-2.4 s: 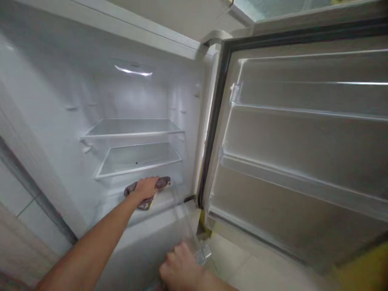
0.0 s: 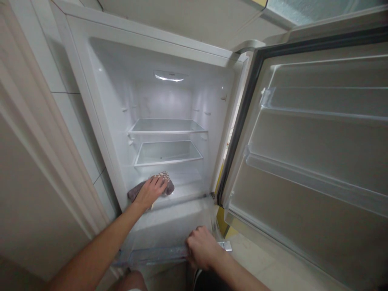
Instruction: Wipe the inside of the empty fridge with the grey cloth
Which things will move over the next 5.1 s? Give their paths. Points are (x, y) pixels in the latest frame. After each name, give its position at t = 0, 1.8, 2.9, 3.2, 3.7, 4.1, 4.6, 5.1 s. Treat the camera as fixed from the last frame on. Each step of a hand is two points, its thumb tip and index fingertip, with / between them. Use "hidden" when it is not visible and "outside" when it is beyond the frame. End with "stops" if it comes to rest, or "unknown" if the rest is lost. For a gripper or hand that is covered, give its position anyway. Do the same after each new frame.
grey patterned cloth: (152, 188) (168, 191) (168, 190) (173, 189) (156, 188) (183, 204) (173, 188) (187, 189)
clear plastic fridge drawer: (168, 226) (172, 197) (168, 198) (168, 202) stops
left hand: (156, 189)/(163, 182) (169, 196)/(168, 187) (155, 225)/(162, 213) (164, 236)/(165, 226) (164, 230)/(164, 225) (162, 228)/(161, 223) (163, 229)/(161, 225) (164, 230)/(162, 227)
right hand: (186, 259)/(191, 249) (175, 213)/(182, 198) (179, 193)/(178, 184) (168, 208)/(165, 185) (146, 201)/(146, 186) (188, 207)/(179, 206) (169, 198)/(164, 187) (187, 197)/(180, 189)

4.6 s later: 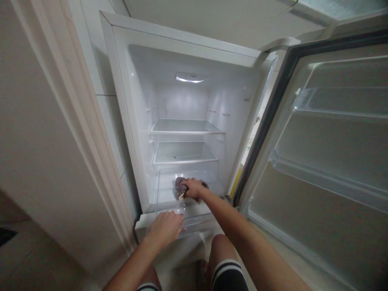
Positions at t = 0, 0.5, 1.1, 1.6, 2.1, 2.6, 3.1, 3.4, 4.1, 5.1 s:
grey patterned cloth: (188, 188) (202, 190) (198, 185) (172, 190) (211, 206) (202, 184) (172, 211) (213, 205) (210, 183) (215, 191)
clear plastic fridge drawer: (188, 204) (186, 204) (186, 204) (189, 203) (186, 204) (184, 213) (185, 209) (183, 209) (182, 205) (186, 203)
left hand: (181, 228)/(179, 224) (181, 230)/(179, 226) (180, 230)/(177, 226) (180, 227)/(178, 224) (179, 228)/(176, 225) (176, 245)/(176, 242) (178, 237)/(177, 232) (175, 236)/(172, 232) (171, 234)/(169, 230) (178, 229)/(174, 228)
right hand: (185, 197)/(179, 186) (202, 198)/(195, 190) (194, 189)/(191, 180) (170, 198)/(163, 192) (217, 211)/(207, 213) (197, 185)/(197, 179) (168, 217)/(162, 212) (212, 210)/(205, 206) (204, 189)/(204, 179) (214, 196)/(209, 189)

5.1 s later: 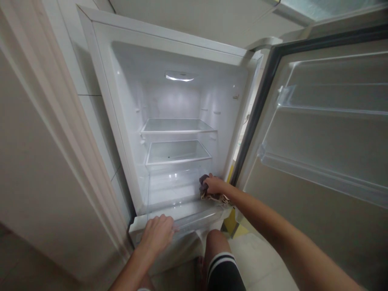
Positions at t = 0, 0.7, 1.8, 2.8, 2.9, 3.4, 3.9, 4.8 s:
grey patterned cloth: (209, 188) (197, 208) (190, 213) (162, 200) (162, 207) (174, 211) (193, 188) (165, 182)
clear plastic fridge drawer: (180, 202) (178, 203) (178, 205) (184, 214) (182, 216) (182, 202) (181, 210) hidden
left hand: (173, 228)/(169, 227) (174, 229)/(171, 228) (173, 232)/(170, 232) (174, 249)/(171, 248) (175, 245)/(171, 244) (171, 231)/(168, 227) (171, 242)/(167, 243) unknown
right hand: (208, 193)/(204, 187) (199, 213)/(190, 211) (194, 213)/(185, 215) (157, 203)/(150, 196) (158, 213)/(152, 204) (175, 221)/(166, 213) (190, 191)/(189, 181) (159, 193)/(158, 176)

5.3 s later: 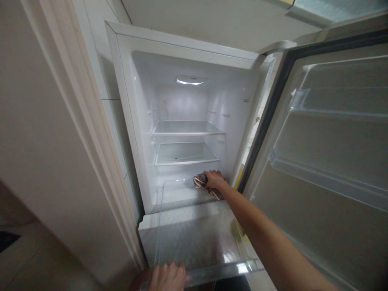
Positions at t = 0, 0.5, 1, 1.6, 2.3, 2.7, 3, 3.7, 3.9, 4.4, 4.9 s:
grey patterned cloth: (207, 183) (168, 187) (203, 176) (179, 188) (204, 206) (203, 198) (181, 192) (199, 202) (197, 190) (173, 198) (196, 189)
clear plastic fridge drawer: hidden hidden (192, 225) (191, 215) (190, 202) (188, 200) (188, 201) (187, 198) stops
right hand: (206, 188)/(204, 176) (162, 195)/(160, 182) (202, 181)/(196, 174) (170, 198)/(171, 184) (203, 213)/(197, 205) (196, 200)/(194, 194) (176, 200)/(173, 190) (197, 207)/(193, 200) (191, 193)/(191, 185) (172, 209)/(164, 205) (190, 191)/(189, 182)

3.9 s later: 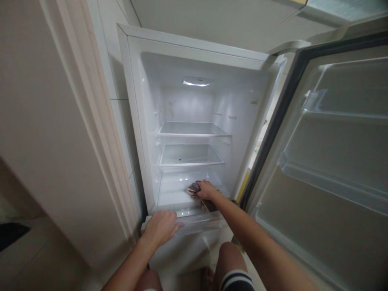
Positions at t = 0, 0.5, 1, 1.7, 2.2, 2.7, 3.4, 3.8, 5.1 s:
grey patterned cloth: (201, 193) (176, 200) (200, 191) (192, 191) (179, 196) (201, 191) (206, 193) stops
clear plastic fridge drawer: (191, 201) (192, 202) (191, 201) (192, 201) (191, 200) (192, 208) (192, 208) (191, 214) (191, 214)
left hand: (181, 223)/(172, 222) (181, 221)/(174, 217) (181, 222)/(172, 221) (181, 222)/(172, 220) (182, 220)/(174, 219) (182, 229)/(175, 227) (189, 237)/(178, 232) (183, 206)/(191, 199) (178, 208)/(190, 200)
right hand: (195, 196)/(195, 188) (175, 211)/(167, 207) (193, 193)/(193, 184) (182, 192)/(185, 183) (173, 206)/(168, 197) (191, 187)/(198, 181) (200, 197)/(199, 189) stops

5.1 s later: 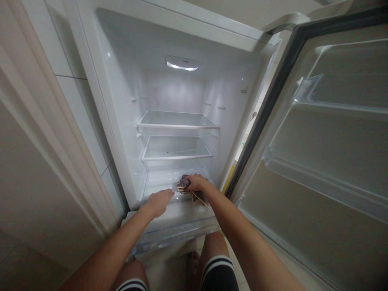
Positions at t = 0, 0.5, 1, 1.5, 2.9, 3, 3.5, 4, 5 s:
grey patterned cloth: (190, 188) (190, 187) (166, 202) (161, 193) (186, 219) (197, 217) (212, 192) (185, 223) (212, 199)
clear plastic fridge drawer: (174, 209) (174, 209) (175, 208) (177, 219) (175, 205) (176, 204) (173, 190) (176, 185) (173, 197)
left hand: (161, 203)/(175, 194) (179, 238)/(174, 227) (171, 241)/(172, 230) (170, 251)/(175, 241) (162, 233)/(162, 202) (164, 232)/(162, 203) (170, 213)/(160, 204) (172, 197)/(162, 206) (175, 222)/(163, 220)
right hand: (185, 192)/(185, 184) (180, 191)/(183, 180) (161, 211)/(156, 200) (147, 207)/(146, 193) (180, 223)/(178, 221) (191, 220)/(189, 219) (211, 203)/(217, 176) (183, 218)/(194, 205) (209, 204)/(216, 186)

